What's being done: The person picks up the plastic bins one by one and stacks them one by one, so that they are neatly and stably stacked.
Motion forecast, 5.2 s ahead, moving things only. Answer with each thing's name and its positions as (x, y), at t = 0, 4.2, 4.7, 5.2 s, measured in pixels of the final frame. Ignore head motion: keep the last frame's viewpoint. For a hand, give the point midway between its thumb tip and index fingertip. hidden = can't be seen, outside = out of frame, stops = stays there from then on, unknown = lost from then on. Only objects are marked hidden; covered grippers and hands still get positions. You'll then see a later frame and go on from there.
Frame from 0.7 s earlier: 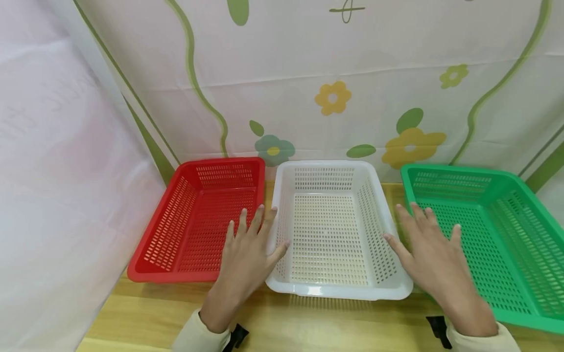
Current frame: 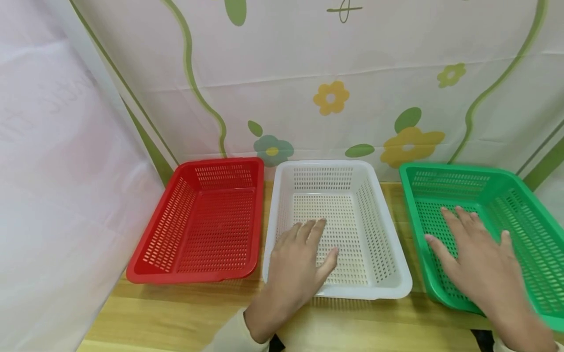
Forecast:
green plastic basket: (483, 238) (474, 208) (455, 200) (413, 200)
left hand: (332, 236) (415, 214) (386, 205) (336, 201)

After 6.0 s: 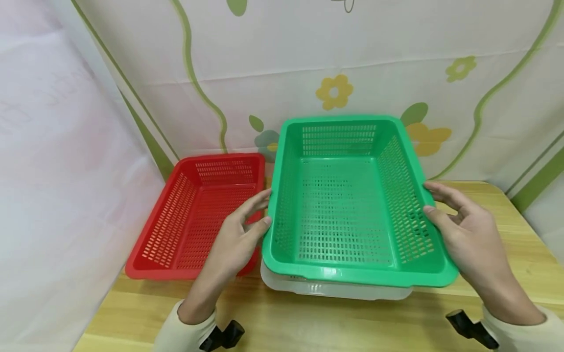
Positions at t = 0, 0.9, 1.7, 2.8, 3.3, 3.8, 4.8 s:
green plastic basket: (348, 200) (333, 213) (331, 224) stops
left hand: (270, 204) (266, 220) (267, 227) (269, 229) (270, 231) (270, 229) (269, 226)
right hand: (430, 194) (399, 209) (395, 219) stops

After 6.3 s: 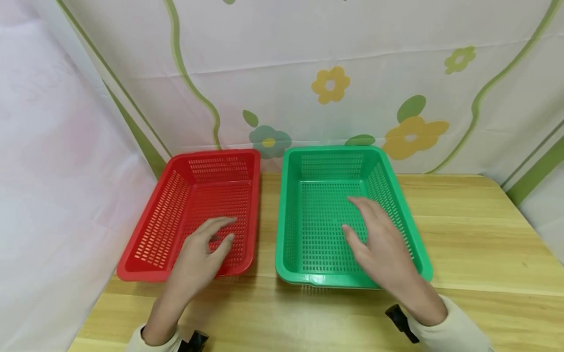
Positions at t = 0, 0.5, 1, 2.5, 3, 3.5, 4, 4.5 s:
left hand: (234, 230) (199, 228) (167, 227) (137, 227) (138, 229) (138, 229) (136, 229) (128, 228)
right hand: (347, 213) (296, 216) (260, 218) (241, 223) (241, 223) (242, 224) (241, 225) (237, 226)

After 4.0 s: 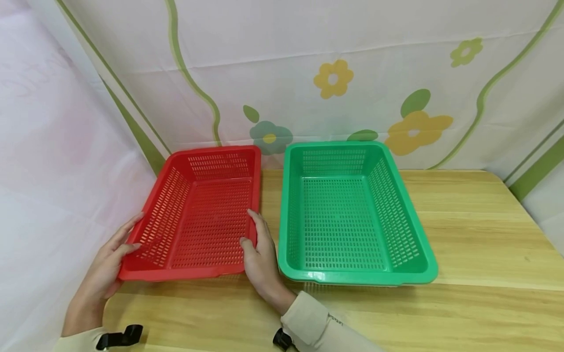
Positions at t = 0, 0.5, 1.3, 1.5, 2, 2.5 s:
red plastic basket: (199, 212) (195, 211) (192, 202) (195, 198) (208, 191) (233, 187)
left hand: (136, 228) (128, 227) (112, 216) (113, 212) (122, 205) (147, 199)
right hand: (243, 223) (240, 224) (242, 220) (248, 217) (271, 207) (301, 201)

